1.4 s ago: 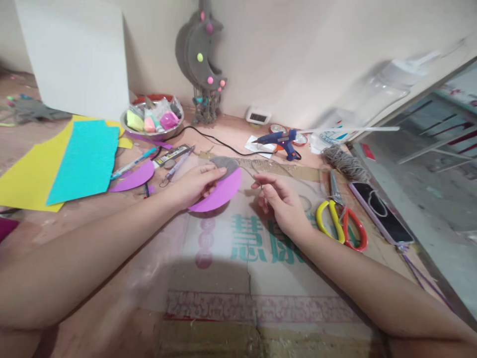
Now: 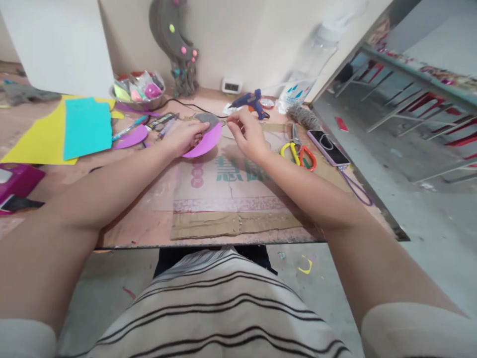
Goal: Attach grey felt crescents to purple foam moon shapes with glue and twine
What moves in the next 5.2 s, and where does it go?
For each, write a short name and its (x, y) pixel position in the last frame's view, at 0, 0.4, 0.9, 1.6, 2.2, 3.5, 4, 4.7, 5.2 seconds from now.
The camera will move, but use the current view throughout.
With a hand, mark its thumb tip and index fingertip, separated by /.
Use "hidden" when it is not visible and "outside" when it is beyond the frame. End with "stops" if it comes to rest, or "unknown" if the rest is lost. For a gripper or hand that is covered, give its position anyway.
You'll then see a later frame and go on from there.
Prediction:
purple foam crescent partly wrapped in grey twine: (209, 136) (209, 135) (211, 138) (212, 142) (212, 137) (215, 135) (228, 115) (224, 125) (226, 130)
strand of grey twine: (227, 118) (227, 119) (228, 114) (232, 118) (260, 140) stops
right hand: (229, 124)/(226, 125) (225, 120)/(222, 121) (228, 118)/(226, 118) (231, 116)/(230, 112) (218, 126)/(225, 136) (221, 129)/(225, 132) (233, 123)/(236, 124) (223, 145)/(221, 137) (264, 111)/(273, 96)

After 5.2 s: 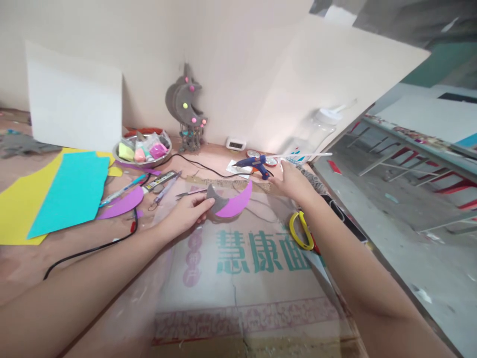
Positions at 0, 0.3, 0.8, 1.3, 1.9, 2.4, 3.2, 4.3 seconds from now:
purple foam crescent partly wrapped in grey twine: (229, 206) (231, 208) (230, 211) (222, 197) stops
blue hot glue gun: (254, 163) (252, 163) (270, 151) (263, 206) (248, 215) stops
left hand: (216, 201)/(211, 211) (216, 203)/(209, 214) (216, 201)/(206, 215) (212, 194)/(204, 202) stops
right hand: (269, 177)/(277, 162) (251, 173)/(256, 171) (263, 158)/(260, 160) (251, 212)/(249, 213) (237, 224)/(244, 224) (236, 222)/(246, 223) stops

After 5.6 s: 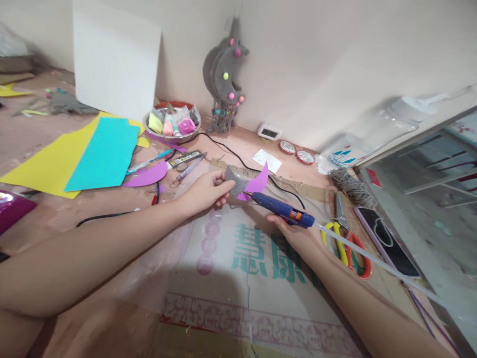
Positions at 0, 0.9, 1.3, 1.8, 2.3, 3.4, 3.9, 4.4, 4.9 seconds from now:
purple foam crescent partly wrapped in grey twine: (247, 187) (247, 188) (247, 188) (247, 190) (246, 192) (251, 194) (252, 194) (249, 175) (249, 186)
blue hot glue gun: (283, 210) (287, 207) (287, 206) (288, 205) (287, 205) (294, 154) (286, 157) stops
right hand: (267, 215)/(272, 217) (268, 210)/(278, 212) (269, 211)/(273, 209) (272, 209)/(275, 209) (272, 208)/(278, 211) (291, 158)/(292, 163) (297, 166)/(298, 161) (259, 201)/(258, 179) (243, 214)/(236, 216)

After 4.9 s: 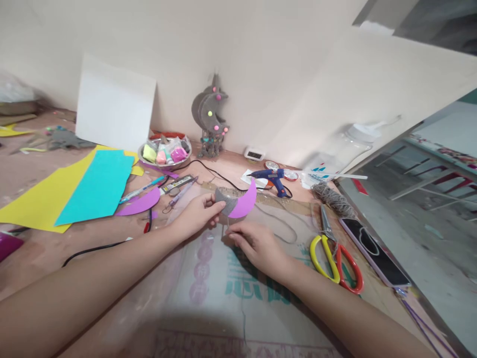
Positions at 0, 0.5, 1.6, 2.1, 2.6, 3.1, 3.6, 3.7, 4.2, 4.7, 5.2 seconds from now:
purple foam crescent partly wrapped in grey twine: (237, 207) (238, 206) (235, 210) (234, 202) (236, 205) (239, 205) (239, 210) (240, 212) (241, 221) stops
strand of grey twine: (282, 225) (287, 228) (279, 223) (278, 223) (280, 225) (280, 225) (282, 226) (284, 226) (274, 216) (266, 208) (259, 201)
left hand: (228, 204)/(220, 208) (227, 204)/(221, 209) (227, 208)/(230, 209) (223, 204)/(227, 202) (226, 222)/(230, 208) (226, 219)/(230, 210) (232, 225)/(228, 216) (233, 227)/(229, 218) (237, 231)/(228, 222) stops
right hand: (232, 235)/(227, 237) (244, 244)/(232, 236) (243, 234)/(230, 230) (229, 243)/(231, 229) (242, 230)/(237, 232) (228, 241)/(226, 229) (246, 224)/(242, 225) (249, 218)/(247, 221) (251, 212)/(242, 207) (247, 221)/(238, 213) (253, 218)/(251, 205)

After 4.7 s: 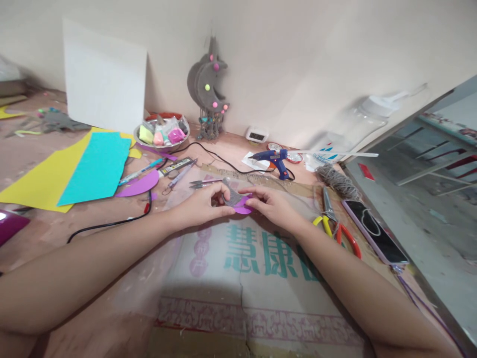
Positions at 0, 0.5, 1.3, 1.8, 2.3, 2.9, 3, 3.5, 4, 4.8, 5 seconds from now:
strand of grey twine: (267, 188) (260, 181) (256, 184) (255, 183) (256, 182) (256, 180) (256, 180) (257, 183) (255, 181) (256, 180) (256, 177)
left hand: (236, 211)/(227, 202) (237, 212)/(227, 203) (227, 191)/(229, 202) (225, 188)/(233, 197) (225, 187)/(228, 178) (224, 190)/(226, 188) (225, 190)/(226, 188) (227, 191)/(226, 189) (228, 192)/(228, 192) (229, 193)/(229, 192) (226, 191)/(227, 186)
right hand: (247, 201)/(239, 194) (253, 198)/(251, 186) (251, 197)/(248, 201) (249, 197)/(247, 199) (251, 195)/(249, 198) (262, 187)/(264, 192) (265, 184)/(266, 188) (267, 183)/(266, 182) (250, 191)/(243, 188) (246, 196)/(245, 200) (260, 183)/(251, 186)

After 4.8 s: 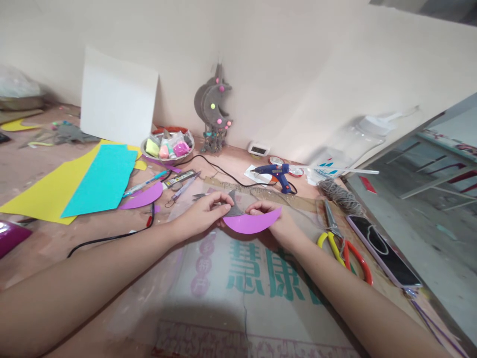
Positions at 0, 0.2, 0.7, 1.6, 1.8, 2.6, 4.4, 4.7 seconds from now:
purple foam crescent partly wrapped in grey twine: (247, 221) (246, 216) (243, 211) (245, 208) (248, 204) (251, 204) (246, 230) (247, 213)
strand of grey twine: (259, 195) (259, 192) (260, 191) (260, 191) (260, 191) (260, 191) hidden (251, 242)
left hand: (232, 207)/(231, 206) (229, 205)/(230, 200) (227, 201)/(229, 192) (224, 196)/(230, 180) (230, 202)/(231, 182) (224, 205)/(230, 187) (235, 226)/(226, 230) (233, 211)/(221, 222)
right hand: (249, 211)/(248, 215) (263, 198)/(254, 200) (246, 213)/(244, 233) (251, 210)/(245, 230) (255, 206)/(248, 225) (258, 205)/(251, 223) unknown

